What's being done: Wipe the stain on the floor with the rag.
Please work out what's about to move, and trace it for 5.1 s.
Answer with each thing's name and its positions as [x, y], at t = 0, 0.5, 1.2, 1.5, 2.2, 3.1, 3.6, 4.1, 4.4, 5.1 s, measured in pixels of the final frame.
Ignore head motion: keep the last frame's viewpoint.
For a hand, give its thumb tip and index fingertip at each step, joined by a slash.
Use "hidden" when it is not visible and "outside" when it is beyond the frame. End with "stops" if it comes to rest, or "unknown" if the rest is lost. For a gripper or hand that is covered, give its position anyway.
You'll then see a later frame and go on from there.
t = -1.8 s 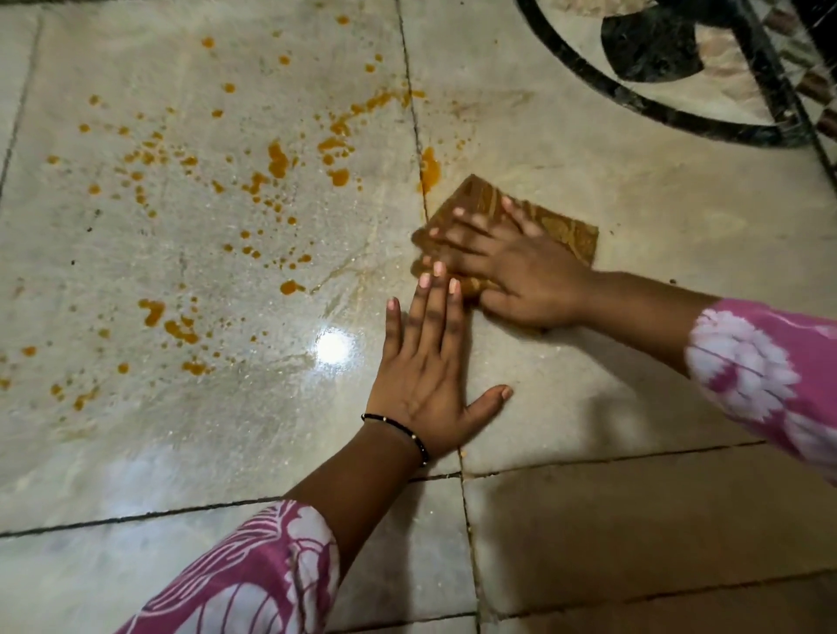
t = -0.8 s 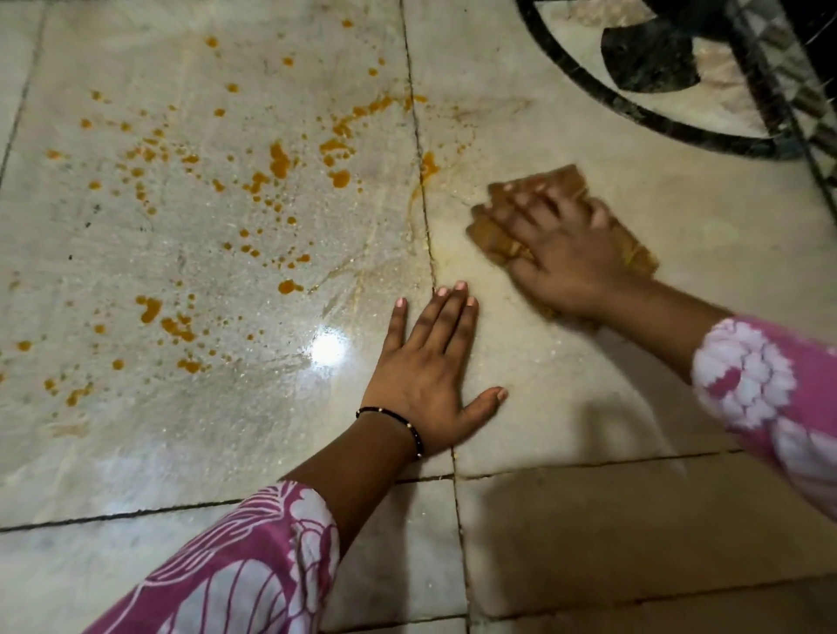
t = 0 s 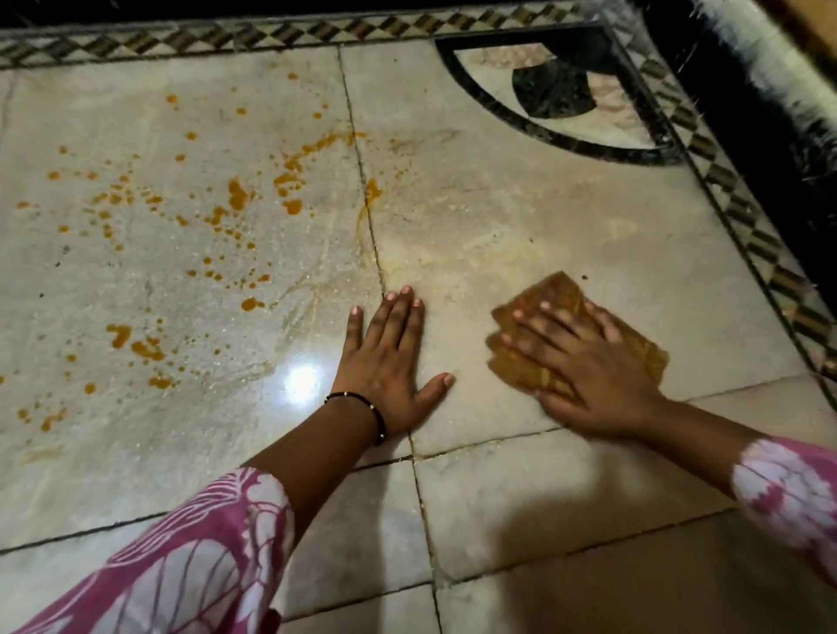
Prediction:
brown patterned rag: [575, 346] [577, 270] [519, 255] [557, 199] [498, 193] [656, 297] [528, 313] [302, 422] [272, 454] [169, 464]
left hand: [450, 368]/[415, 292] [490, 311]/[462, 246] [489, 307]/[458, 241] [488, 307]/[458, 239] [485, 297]/[420, 237] [483, 300]/[421, 240] [422, 337]/[390, 259] outside outside outside
right hand: [534, 391]/[510, 333] [532, 283]/[526, 238] [491, 265]/[477, 224] [517, 183]/[527, 147] [464, 187]/[462, 156] [625, 293]/[606, 260] [477, 312]/[464, 275] [291, 465]/[247, 385] [222, 528]/[238, 437] [147, 511]/[129, 438]

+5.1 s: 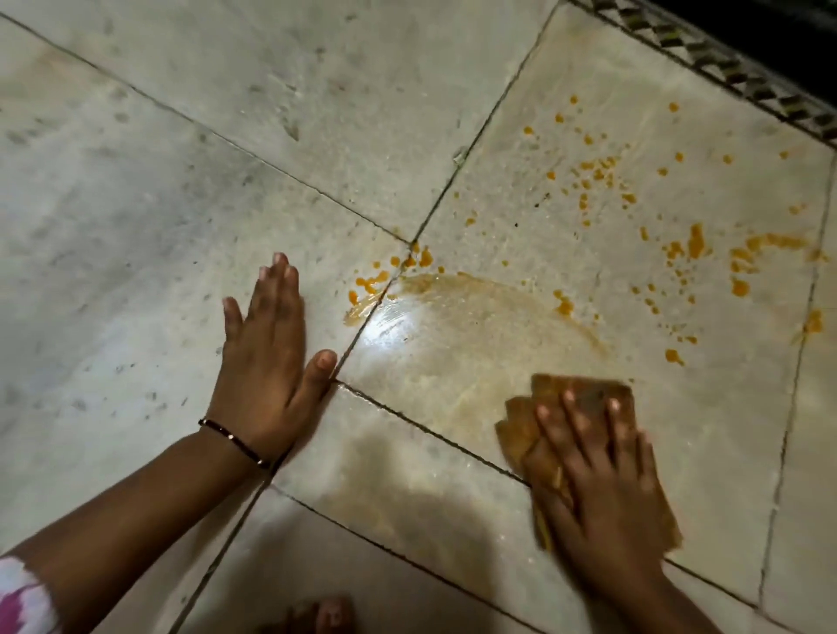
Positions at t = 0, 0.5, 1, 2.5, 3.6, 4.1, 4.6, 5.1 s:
brown patterned rag: [588, 464] [475, 260] [417, 303] [523, 361] [670, 360] [690, 389] [641, 453] [447, 233]
left hand: [338, 342]/[293, 270] [326, 348]/[277, 283] [340, 358]/[300, 294] [362, 344]/[353, 281] [437, 359]/[426, 291] [436, 359]/[426, 288] [437, 358]/[425, 280] [403, 303]/[368, 234]
right hand: [534, 480]/[538, 404] [421, 263]/[424, 213] [370, 320]/[367, 261] [468, 351]/[499, 297] [631, 323]/[678, 300] [660, 350]/[697, 320] [591, 442]/[619, 393] [400, 237]/[403, 187]

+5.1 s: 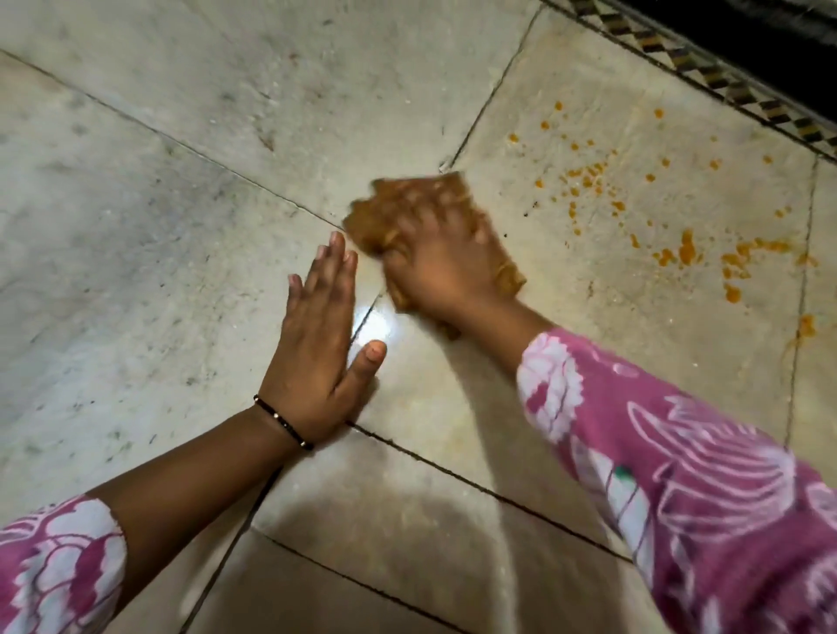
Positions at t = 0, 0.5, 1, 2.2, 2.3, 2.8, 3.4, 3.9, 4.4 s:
brown patterned rag: [434, 246] [427, 338] [564, 384] [512, 341] [469, 317] [555, 338] [602, 406] [660, 371] [635, 419]
left hand: [389, 326]/[350, 250] [385, 329]/[345, 254] [391, 347]/[357, 279] [410, 352]/[382, 279] [407, 353]/[381, 282] [410, 352]/[382, 280] [409, 349]/[381, 278] [453, 361]/[446, 267] [548, 362]/[526, 277]
right hand: [385, 251]/[387, 199] [360, 368]/[349, 304] [505, 382]/[522, 327] [464, 332]/[477, 275] [413, 310]/[418, 254] [514, 323]/[535, 274] [570, 381]/[612, 339] [612, 371]/[603, 292] [631, 493]/[551, 422]

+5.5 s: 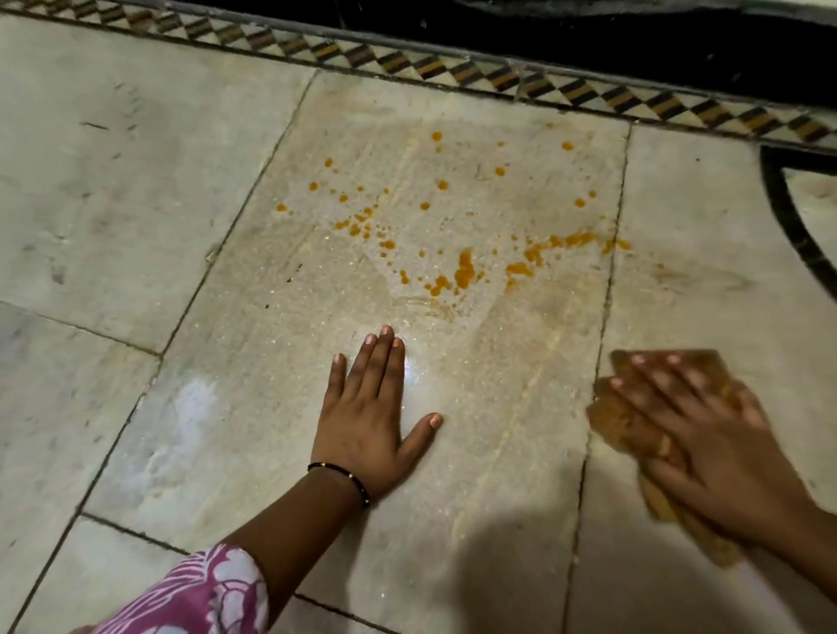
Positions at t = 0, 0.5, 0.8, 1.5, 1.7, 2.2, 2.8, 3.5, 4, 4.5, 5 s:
brown patterned rag: [680, 442] [566, 443] [577, 427] [495, 348] [552, 312] [588, 309] [646, 341] [641, 355] [754, 346] [751, 379] [644, 347]
left hand: [436, 406]/[397, 341] [435, 408]/[398, 343] [433, 407]/[396, 342] [430, 408]/[395, 345] [431, 406]/[395, 343] [431, 406]/[396, 343] [433, 407]/[395, 341] [521, 412]/[494, 338] [513, 378]/[504, 308] stops
right hand: [636, 449]/[616, 374] [520, 490]/[479, 419] [533, 478]/[485, 407] [444, 371]/[422, 317] [501, 313]/[490, 260] [534, 320]/[520, 266] [588, 337]/[593, 274] [580, 368]/[576, 300] [702, 321]/[739, 269] [699, 370]/[709, 305] [587, 357]/[580, 291]

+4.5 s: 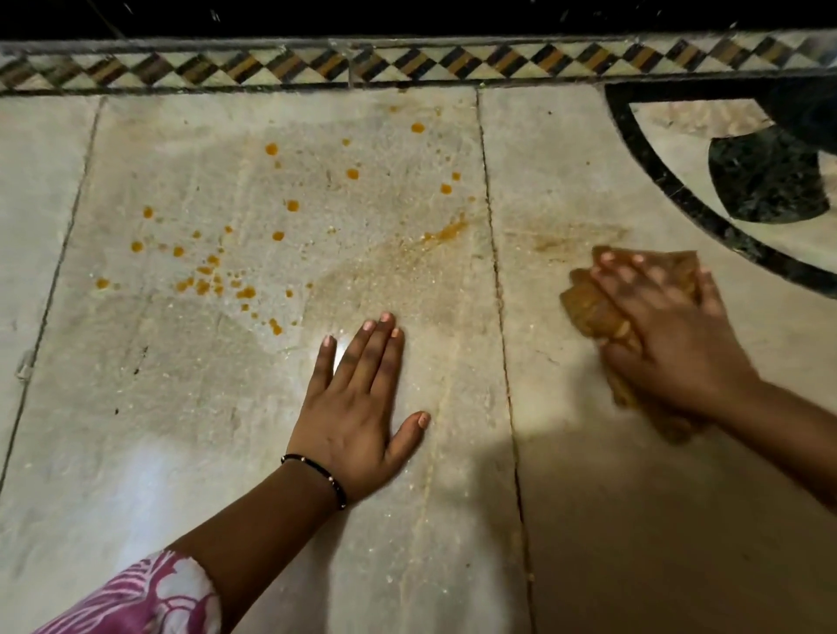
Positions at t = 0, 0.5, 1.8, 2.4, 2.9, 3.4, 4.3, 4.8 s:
brown patterned rag: [647, 333] [542, 331] [591, 290] [577, 318] [464, 311] [449, 303] [658, 382] [583, 436]
left hand: [423, 405]/[396, 331] [424, 406]/[397, 330] [423, 409]/[394, 331] [423, 405]/[389, 327] [419, 401]/[356, 318] [411, 397]/[353, 319] [425, 405]/[388, 332] [426, 406]/[389, 330]
right hand: [600, 338]/[595, 265] [491, 358]/[469, 286] [546, 313]/[513, 255] [537, 354]/[490, 302] [426, 355]/[372, 308] [392, 338]/[361, 282] [597, 378]/[594, 301] [507, 456]/[499, 375]

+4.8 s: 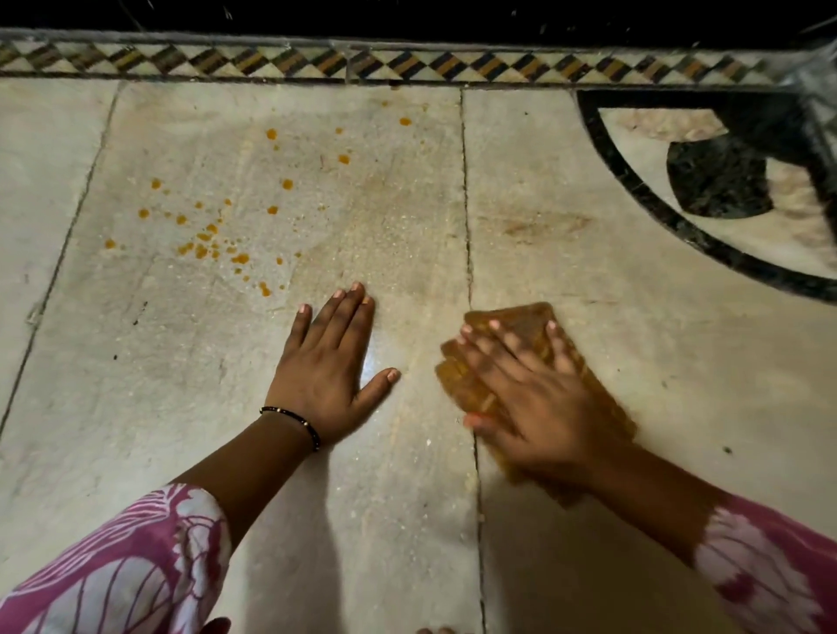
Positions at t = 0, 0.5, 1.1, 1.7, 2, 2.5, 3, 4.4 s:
brown patterned rag: [534, 392] [567, 387] [540, 272] [553, 142] [601, 235] [546, 254] [467, 260] [294, 257]
left hand: [395, 363]/[367, 296] [396, 366]/[357, 307] [436, 320]/[412, 251] [433, 293]/[397, 228] [434, 295]/[397, 229] [433, 295]/[397, 229] [376, 290]/[365, 211] [174, 374]/[163, 307]
right hand: [464, 407]/[464, 340] [579, 375]/[603, 345] [523, 266]/[540, 202] [497, 154]/[529, 120] [562, 265]/[579, 214] [506, 276]/[510, 222] [440, 289]/[429, 247] [243, 263]/[262, 227]

